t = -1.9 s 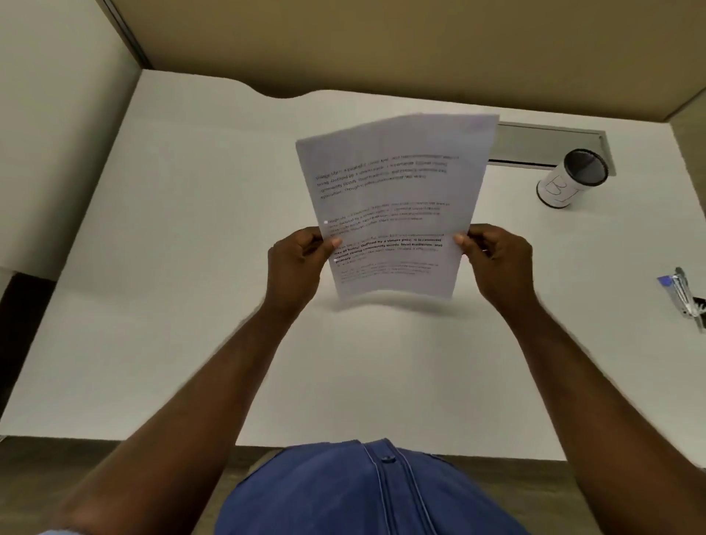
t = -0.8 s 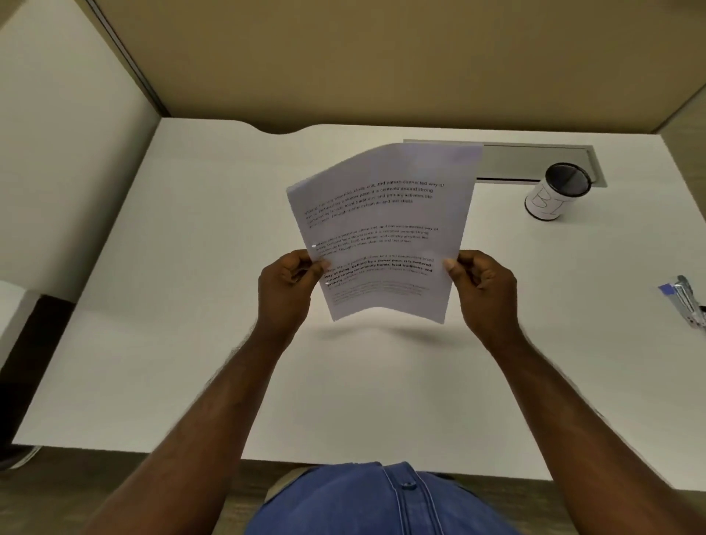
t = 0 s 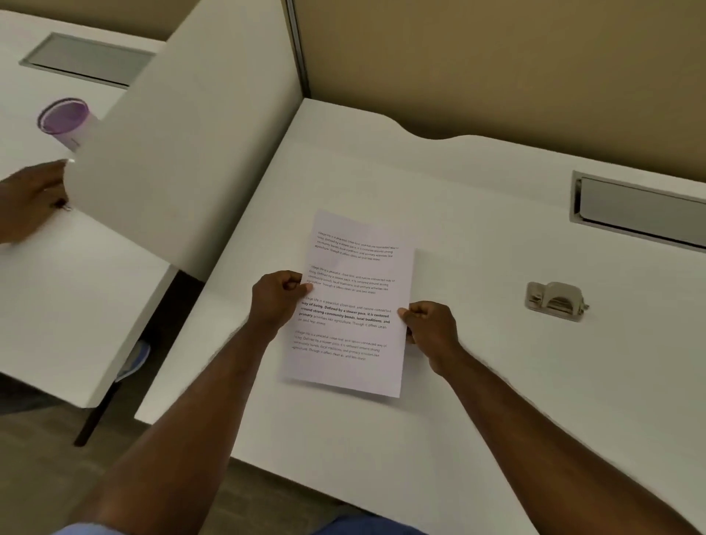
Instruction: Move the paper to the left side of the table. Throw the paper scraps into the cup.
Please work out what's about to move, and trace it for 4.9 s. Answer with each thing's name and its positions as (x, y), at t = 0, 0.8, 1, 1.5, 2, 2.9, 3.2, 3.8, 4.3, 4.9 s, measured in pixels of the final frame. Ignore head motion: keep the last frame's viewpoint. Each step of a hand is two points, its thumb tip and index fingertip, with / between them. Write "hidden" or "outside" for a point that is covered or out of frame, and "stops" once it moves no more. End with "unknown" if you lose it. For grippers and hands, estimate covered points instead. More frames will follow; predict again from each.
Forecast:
printed paper sheet: (352, 303) (295, 292) stops
left hand: (311, 286)/(307, 286) (263, 271)/(248, 257) (302, 288)/(297, 270) (473, 426)/(466, 378) (574, 465)/(522, 393) (553, 491)/(503, 413) (574, 510)/(532, 421) (613, 488)/(566, 409) (524, 472)/(483, 407) (519, 477)/(496, 416)
right hand: (400, 311)/(401, 321) (338, 297)/(357, 311) (380, 318)/(390, 331) (593, 421)/(590, 416) (633, 445)/(640, 421) (563, 450)/(560, 398) (606, 477)/(608, 424) (626, 495)/(646, 452) (576, 477)/(587, 429) (586, 467)/(554, 432)

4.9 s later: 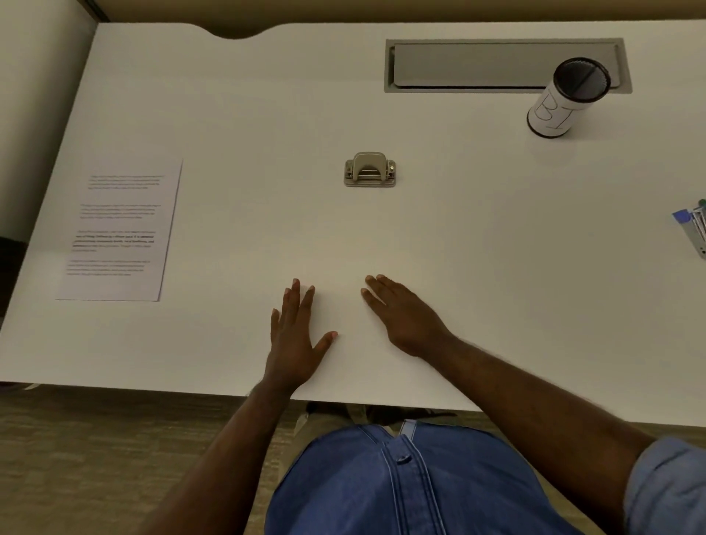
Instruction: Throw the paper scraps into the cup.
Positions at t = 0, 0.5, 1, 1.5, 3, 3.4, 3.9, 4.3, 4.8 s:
small paper scraps: (397, 281) (397, 281) (388, 287) (379, 294) (555, 170) (631, 52) (595, 62) hidden hidden
left hand: (335, 330)/(309, 286) (365, 331)/(349, 286) (395, 333)/(382, 281) (320, 332)/(303, 282) (397, 327)/(372, 251) (408, 303)/(374, 246) (417, 264)/(378, 221) (414, 254)/(379, 222) (413, 245)/(381, 222)
right hand: (392, 307)/(371, 288) (416, 309)/(413, 284) (404, 311)/(405, 289) (403, 309)/(393, 307) (547, 182)/(553, 173) (619, 64)/(626, 59) (592, 77)/(585, 73) (601, 66)/(588, 65) (602, 69)/(596, 60)

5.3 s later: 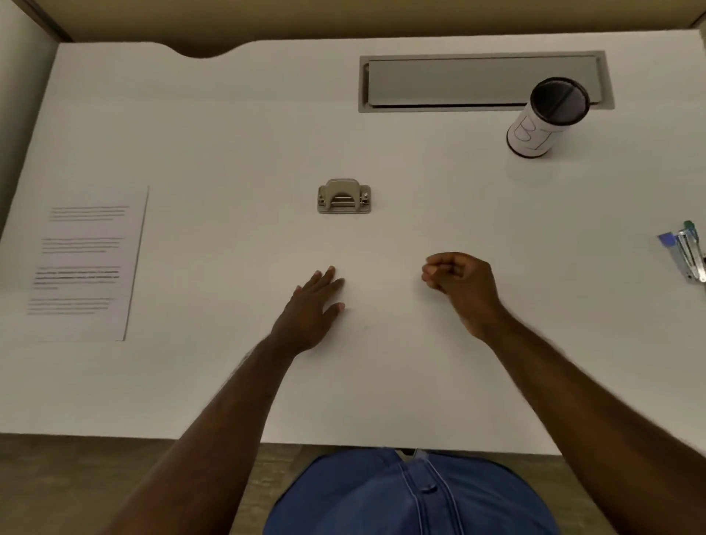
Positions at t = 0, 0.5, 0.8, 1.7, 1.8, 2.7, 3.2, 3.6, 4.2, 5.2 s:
small paper scraps: hidden hidden hidden (352, 322) (352, 322) (402, 314) (408, 329) (422, 327) (428, 320) (471, 256)
small paper scraps: hidden hidden hidden hidden hidden (368, 315) (368, 315) (368, 315) (375, 314) (416, 248)
left hand: (341, 302)/(339, 274) (363, 375)/(356, 316) (342, 360)/(330, 306) (293, 358)/(286, 309) (294, 357)/(288, 310) (336, 338)/(336, 315) (376, 317)/(368, 313) (375, 324)/(361, 308) (371, 312)/(370, 314) (417, 243)/(420, 251)
right hand: (431, 271)/(431, 264) (392, 339)/(394, 325) (373, 348)/(373, 323) (357, 328)/(360, 327) (364, 332)/(366, 336) (406, 316)/(408, 309) (412, 326)/(413, 319) (427, 325)/(428, 317) (434, 317)/(433, 310) (476, 257)/(480, 249)

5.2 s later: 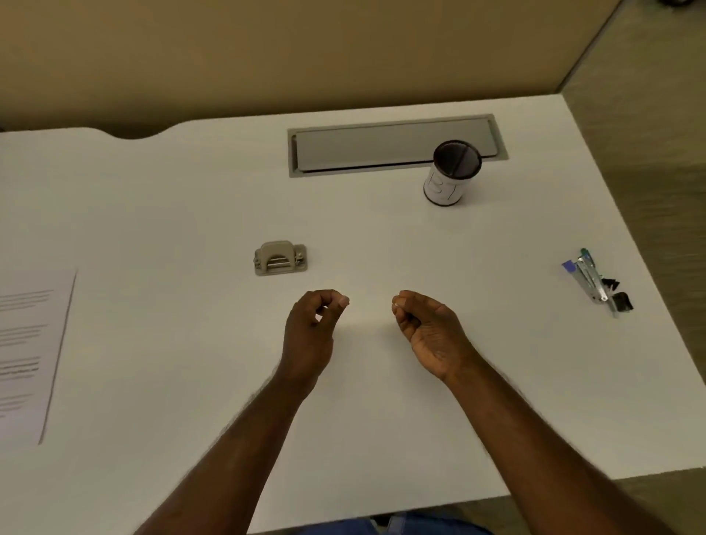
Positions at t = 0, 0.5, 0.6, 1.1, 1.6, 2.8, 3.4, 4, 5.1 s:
small paper scraps: (395, 303) (479, 144) (472, 144) hidden hidden hidden hidden hidden hidden
small paper scraps: (346, 300) (454, 143) (452, 147) hidden hidden hidden hidden hidden hidden
left hand: (342, 298)/(346, 304) (457, 135)/(452, 147) (457, 131)/(452, 143) (442, 145)/(449, 133) (333, 272)/(338, 267) (207, 411)/(201, 416) (230, 410)/(228, 399) (303, 370)/(305, 364) (260, 356)/(264, 359)
right hand: (400, 303)/(401, 296) (482, 145)/(479, 138) (482, 141)/(476, 136) (471, 134)/(466, 130) (379, 278)/(383, 272) (311, 373)/(306, 375) (330, 373)/(327, 373) (337, 384)/(356, 374) (339, 378)/(354, 371)

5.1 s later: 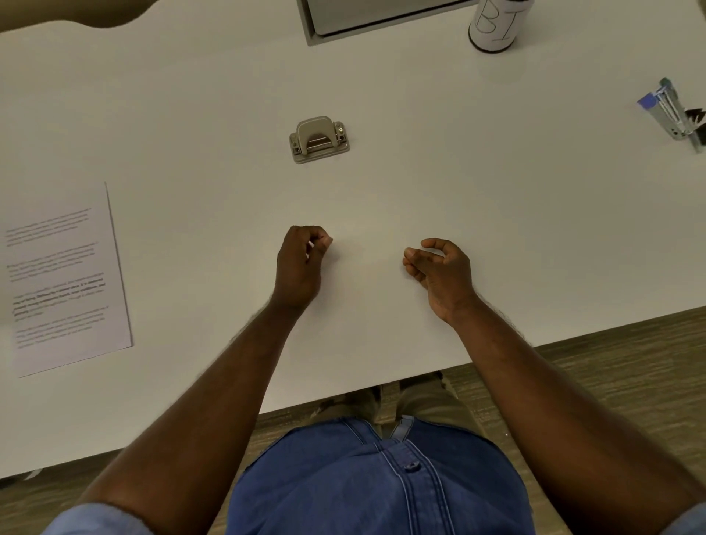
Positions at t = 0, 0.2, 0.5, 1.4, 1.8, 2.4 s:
left hand: (324, 239)/(328, 241) (342, 220)/(347, 222) (408, 130)/(414, 132) outside outside outside
right hand: (408, 250)/(422, 242) (413, 231)/(424, 223) (469, 138)/(480, 133) outside outside outside

